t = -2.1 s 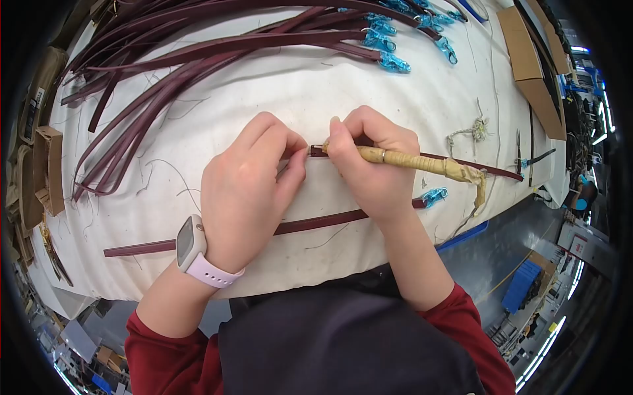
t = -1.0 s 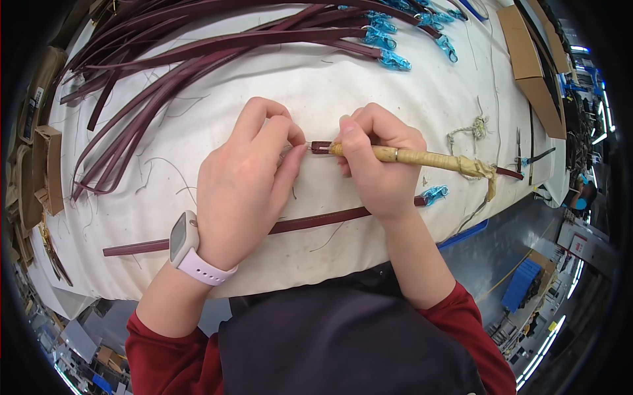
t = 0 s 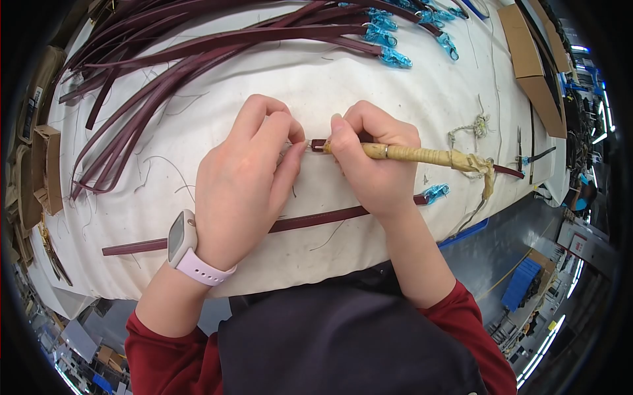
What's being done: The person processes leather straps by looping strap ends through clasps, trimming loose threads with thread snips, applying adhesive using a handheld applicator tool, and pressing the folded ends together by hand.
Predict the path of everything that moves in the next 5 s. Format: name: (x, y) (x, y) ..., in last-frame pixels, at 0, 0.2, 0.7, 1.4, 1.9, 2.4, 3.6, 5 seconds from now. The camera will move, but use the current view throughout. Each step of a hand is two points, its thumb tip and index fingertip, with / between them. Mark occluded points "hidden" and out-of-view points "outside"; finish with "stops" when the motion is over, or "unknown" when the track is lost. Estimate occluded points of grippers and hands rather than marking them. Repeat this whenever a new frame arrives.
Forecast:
yellow tape-wrapped pen tool: (408, 154) (408, 153) (409, 153) (419, 171) (407, 165) (400, 161) stops
burgundy leather strap with blue clasp: (431, 159) (431, 159) (431, 160) (442, 171) (441, 170) (433, 169) stops
right hand: (328, 126)/(347, 148) (329, 125)/(348, 148) (328, 121)/(347, 151) (373, 102)/(382, 118) (327, 126)/(342, 147) (323, 131)/(339, 149) (321, 136)/(340, 153) (323, 130)/(339, 149)

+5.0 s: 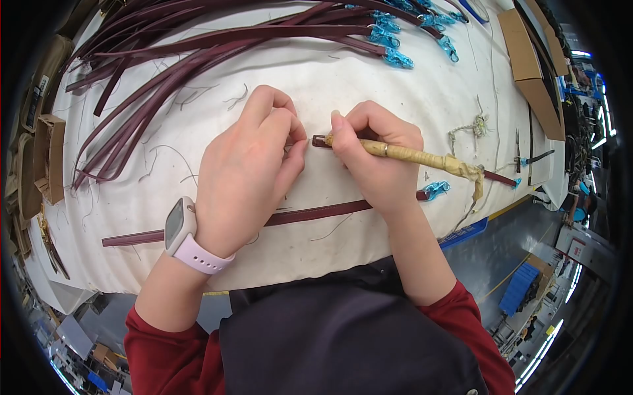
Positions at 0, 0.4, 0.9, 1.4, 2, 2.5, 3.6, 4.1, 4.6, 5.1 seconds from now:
yellow tape-wrapped pen tool: (402, 153) (402, 152) (432, 146) (435, 197) (549, 233) (474, 210) (564, 161) (408, 209) (426, 191) (462, 197)
burgundy leather strap with blue clasp: (435, 158) (435, 159) (444, 162) (449, 162) (392, 144) (342, 210) stops
burgundy leather strap with blue clasp: hidden hidden hidden hidden hidden hidden (243, 15) (230, 203) (214, 228) (224, 230)
left hand: (295, 145)/(289, 142) (296, 144)/(289, 141) (279, 113)/(278, 77) (318, 142)/(310, 134) (124, 175)/(126, 132) (73, 215)/(66, 214) unknown
right hand: (329, 124)/(344, 142) (328, 125)/(345, 144) (384, 87)/(387, 100) (412, 111)/(395, 86) (572, 170)/(573, 164) (430, 157)/(441, 136) (541, 87)/(534, 70) (376, 168)/(370, 158) (397, 155)/(401, 132) (453, 120)/(413, 109)

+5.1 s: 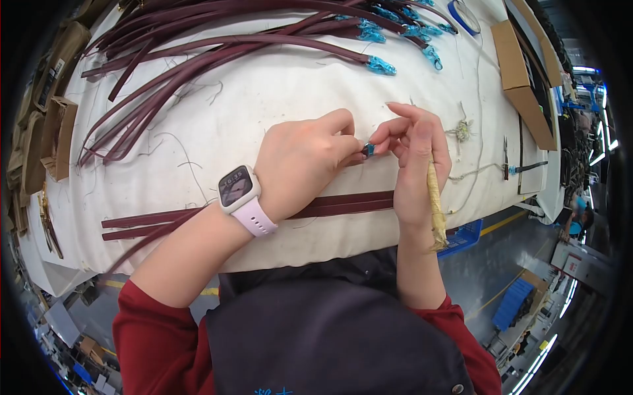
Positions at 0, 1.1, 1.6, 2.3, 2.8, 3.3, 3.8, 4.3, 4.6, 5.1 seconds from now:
yellow tape-wrapped pen tool: (433, 188) (424, 171) (424, 171) (423, 171) (427, 172) (427, 171) (427, 172) (442, 188) (435, 185) (431, 181)
burgundy leather strap with blue clasp: (213, 209) (189, 212) (191, 211) (192, 210) (190, 211) (190, 211) (189, 210) (348, 157) (235, 165) (244, 165)
left hand: (355, 157)/(350, 150) (336, 161)/(332, 156) (335, 161)/(331, 156) (336, 161)/(332, 156) (336, 165)/(332, 161) unknown
right hand: (422, 115)/(387, 108) (375, 129)/(381, 156) (374, 129)/(382, 156) (374, 130)/(381, 157) (375, 132)/(382, 159) (374, 132)/(382, 160) (379, 130)/(385, 159) (431, 128)/(425, 144) (410, 127)/(412, 148) (383, 130)/(390, 158)

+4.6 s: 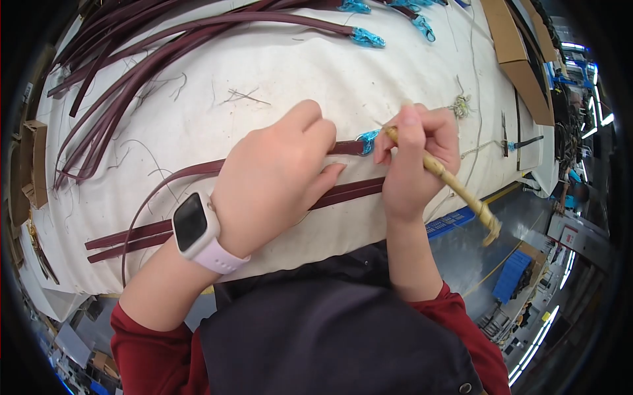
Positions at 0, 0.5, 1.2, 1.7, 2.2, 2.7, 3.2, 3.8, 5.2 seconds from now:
yellow tape-wrapped pen tool: (442, 173) (435, 167) (430, 170) (430, 170) (430, 169) (434, 171) (430, 168) (431, 169) (442, 155)
burgundy leather strap with blue clasp: (206, 169) (216, 166) (212, 165) (211, 165) (212, 165) (211, 165) (209, 166) (204, 167) (215, 155)
left hand: (330, 164)/(317, 156) (333, 154)/(331, 148) (331, 156)/(326, 149) (330, 155)/(325, 150) (330, 156)/(324, 151) (330, 155)/(323, 150) (327, 155)/(321, 151) (324, 151)/(319, 147) (329, 157)/(326, 153)
right hand: (409, 105)/(412, 130) (377, 110)/(386, 141) (367, 124)/(380, 153) (367, 124)/(381, 153) (366, 124)/(382, 154) (370, 123)/(382, 153) (366, 123)/(380, 153) (367, 121)/(382, 153) (394, 98)/(392, 133)

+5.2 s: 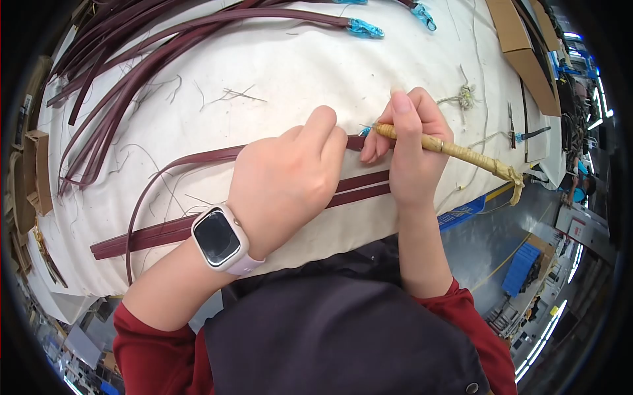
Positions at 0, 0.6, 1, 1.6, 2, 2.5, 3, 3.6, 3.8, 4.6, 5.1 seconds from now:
yellow tape-wrapped pen tool: (446, 148) (444, 154) (444, 152) (439, 161) (412, 168) (419, 160) (414, 160) (432, 156) (449, 141) (416, 169) (403, 172)
burgundy leather strap with blue clasp: (213, 156) (211, 157) (215, 156) (184, 162) (205, 159) (179, 167) (179, 167) (185, 165) (197, 162) (195, 160) (202, 160)
left hand: (329, 153)/(326, 149) (327, 156)/(323, 145) (324, 151)/(322, 144) (301, 154)/(302, 140) (300, 154)/(298, 152) (294, 146)/(299, 125) (296, 148)/(298, 131) (309, 161)/(310, 137) (326, 154)/(324, 143) (320, 156)/(320, 129) (328, 159)/(332, 128)
right hand: (394, 90)/(394, 126) (385, 97)/(390, 132) (385, 95)/(391, 129) (372, 103)/(392, 112) (345, 125)/(368, 126) (342, 130)/(357, 150) (338, 133)/(354, 149) (362, 114)/(369, 136) (412, 89)/(405, 114) (357, 139)/(360, 107) (342, 150)/(358, 130)

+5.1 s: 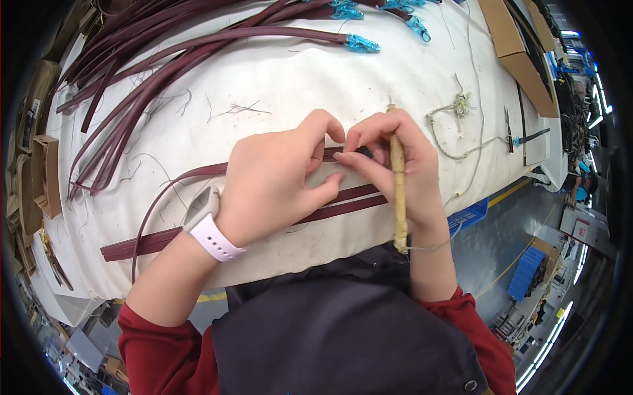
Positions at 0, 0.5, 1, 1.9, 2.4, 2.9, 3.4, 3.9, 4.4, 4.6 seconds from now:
yellow tape-wrapped pen tool: (399, 180) (422, 162) (425, 174) stops
left hand: (328, 169)/(332, 140) (336, 162)/(331, 157) (336, 170)/(332, 151) (331, 169)/(325, 162) stops
right hand: (341, 160)/(356, 141) (372, 137)/(377, 115) (372, 129)/(380, 102) (363, 124)/(379, 143) (357, 139)/(374, 162) unknown

